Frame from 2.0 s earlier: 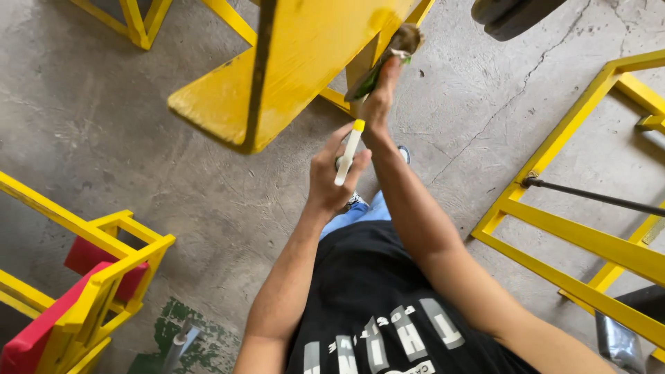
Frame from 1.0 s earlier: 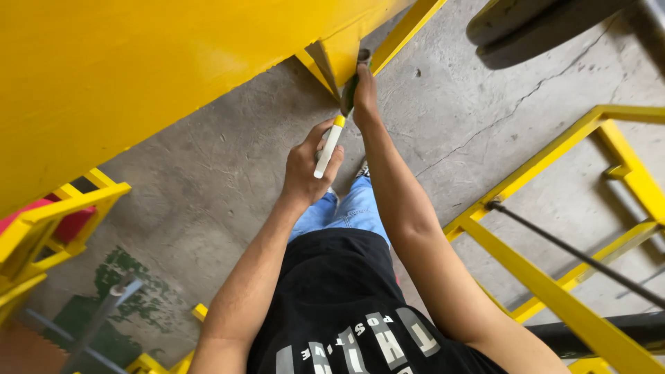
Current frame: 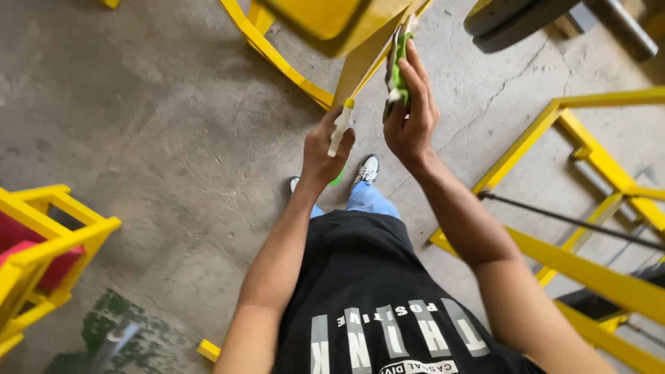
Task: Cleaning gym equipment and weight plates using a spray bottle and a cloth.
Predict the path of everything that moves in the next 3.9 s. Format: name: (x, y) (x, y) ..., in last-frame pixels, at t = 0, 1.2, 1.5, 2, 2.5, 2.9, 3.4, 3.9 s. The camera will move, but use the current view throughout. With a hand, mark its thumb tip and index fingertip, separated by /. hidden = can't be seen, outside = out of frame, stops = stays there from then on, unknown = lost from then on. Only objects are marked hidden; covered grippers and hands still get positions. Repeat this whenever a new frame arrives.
green spray bottle with white and yellow nozzle: (339, 137) (314, 148) (320, 150) (322, 146) (323, 140) (321, 143) (316, 145) (294, 143)
green and white cleaning cloth: (398, 66) (372, 56) (357, 80) (353, 80) (351, 86) (347, 86) (336, 82) (346, 79)
left hand: (351, 129)/(342, 105) (323, 144)/(315, 125) (326, 145)/(317, 131) (328, 141)/(319, 130) (328, 137)/(319, 125) (326, 140)/(319, 129) (322, 143)/(319, 128) (301, 142)/(300, 125)
right hand: (402, 80)/(400, 57) (346, 82)/(343, 59) (342, 97)/(337, 81) (348, 99)/(337, 87) (341, 102)/(339, 89) (343, 106)/(336, 94) (335, 104)/(325, 90) (338, 101)/(326, 83)

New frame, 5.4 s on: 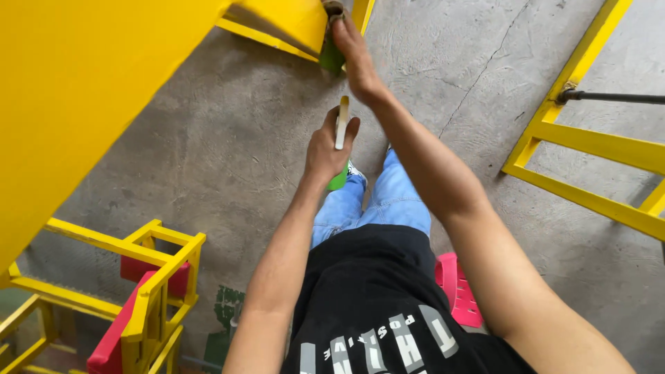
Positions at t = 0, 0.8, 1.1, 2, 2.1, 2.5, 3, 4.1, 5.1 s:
green spray bottle with white and yellow nozzle: (340, 140) (343, 112) (346, 113) (379, 97) (381, 90) (363, 99) (337, 89) (349, 34) outside
green and white cleaning cloth: (332, 42) (340, 63) (344, 59) (393, 45) (405, 47) (411, 24) outside outside outside
left hand: (358, 121)/(345, 108) (353, 93)/(346, 93) (357, 92)/(348, 91) (380, 75)/(382, 53) (384, 67)/(385, 54) (367, 83)/(352, 39) (347, 80)/(344, 43) (365, 5)/outside outside
right hand: (344, 25)/(331, 9) (346, 52)/(338, 55) (349, 47)/(338, 46) (409, 14)/(389, 13) (424, 12)/(402, 12) outside outside outside outside

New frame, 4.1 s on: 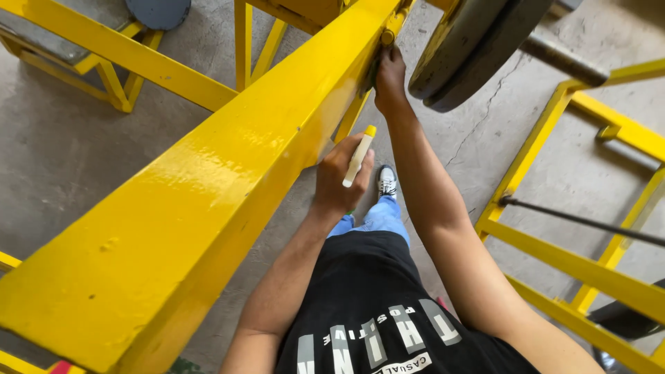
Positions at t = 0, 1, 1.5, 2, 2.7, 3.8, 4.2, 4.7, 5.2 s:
green spray bottle with white and yellow nozzle: (356, 162) (395, 143) (384, 140) (388, 137) (448, 115) (538, 108) (525, 116) (499, 131) (489, 132)
green and white cleaning cloth: (373, 73) outside (370, 6) (430, 62) outside (493, 69) outside (523, 13) (505, 26)
left hand: (368, 151)/(368, 137) (402, 123)/(395, 106) (393, 124)/(388, 104) (405, 123)/(402, 92) (467, 100)/(468, 74) (551, 94)/(538, 74) (535, 103)/(517, 95) (509, 124)/(502, 89) (496, 125)/(495, 94)
right hand: (386, 46)/(380, 38) outside (377, 7)/(364, 8) (447, 50)/(432, 34) outside (493, 78)/(507, 61) outside (515, 15)/outside (532, 6)/(525, 6)

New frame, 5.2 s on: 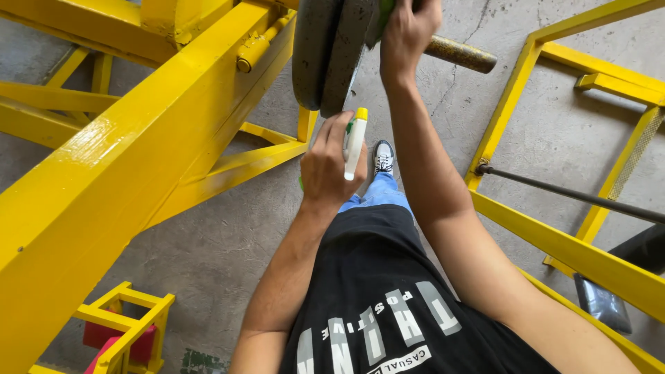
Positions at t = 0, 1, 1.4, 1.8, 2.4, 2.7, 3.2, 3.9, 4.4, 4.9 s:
green spray bottle with white and yellow nozzle: (352, 149) (363, 130) (361, 138) (358, 150) (360, 147) (371, 138) (371, 146) (386, 134) (415, 90) (421, 33)
green and white cleaning cloth: (381, 19) (386, 3) (353, 88) (351, 96) (356, 88) (422, 37) (399, 44) (431, 29) (442, 42) outside
left hand: (358, 140)/(349, 110) (369, 114)/(361, 88) (365, 126)/(358, 101) (363, 139)/(356, 114) (365, 135)/(360, 111) (377, 124)/(373, 98) (381, 133)/(378, 106) (396, 124)/(399, 96) (424, 81)/(422, 52) (447, 12)/outside
right hand: outside (372, 23)/outside (351, 94)/(353, 76) (351, 97)/(349, 95) (355, 86)/(350, 75) (419, 63)/(415, 34) outside/(401, 11) (399, 32)/(414, 22) (439, 27)/(448, 34) outside

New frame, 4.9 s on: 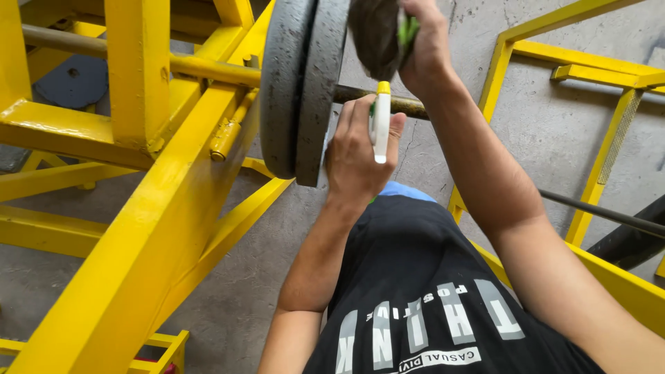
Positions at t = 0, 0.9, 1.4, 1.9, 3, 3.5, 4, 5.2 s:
green spray bottle with white and yellow nozzle: (380, 130) (386, 76) (395, 57) (416, 72) (486, 43) (503, 72) (475, 29) outside
green and white cleaning cloth: (382, 35) (384, 37) (373, 31) (367, 46) (352, 48) (358, 60) outside outside
left hand: (401, 114)/(379, 97) (394, 46)/(382, 52) (401, 30)/(393, 45) (409, 27)/(392, 39) (464, 16)/(450, 30) (484, 40)/(469, 47) outside/(437, 5) outside
right hand: (407, 0)/outside (370, 54)/(372, 31) (370, 41)/(369, 22) (374, 43)/(360, 28) (367, 56)/(357, 68) (373, 80)/(362, 87) outside outside

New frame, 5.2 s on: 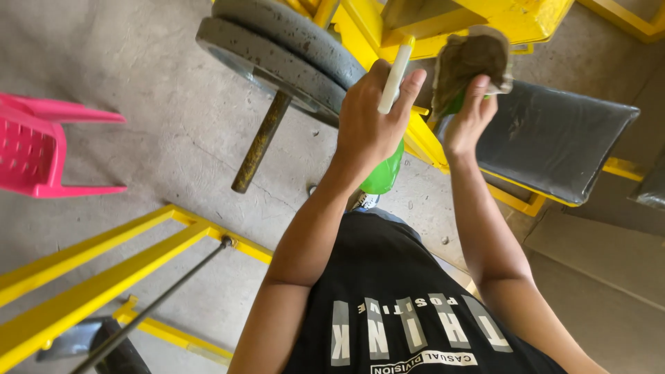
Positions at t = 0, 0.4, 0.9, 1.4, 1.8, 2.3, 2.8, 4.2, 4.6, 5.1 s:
green spray bottle with white and yellow nozzle: (389, 123) (376, 110) (401, 50) (415, 19) (411, 14) (410, 25) (413, 36) (408, 116) (427, 103) (425, 97)
green and white cleaning cloth: (471, 69) (546, 5) outside outside outside outside outside (469, 27) (407, 33) (446, 29)
left hand: (420, 75)/(398, 89) (408, 67)/(398, 43) outside outside outside outside outside (428, 85)/(416, 74) (446, 75)/(429, 67) (435, 59)/(420, 66)
right hand: (485, 79)/(469, 65) (540, 13)/outside outside outside outside (421, 2)/outside outside (448, 52)/(440, 30) (387, 58)/(385, 41) (418, 51)/(422, 42)

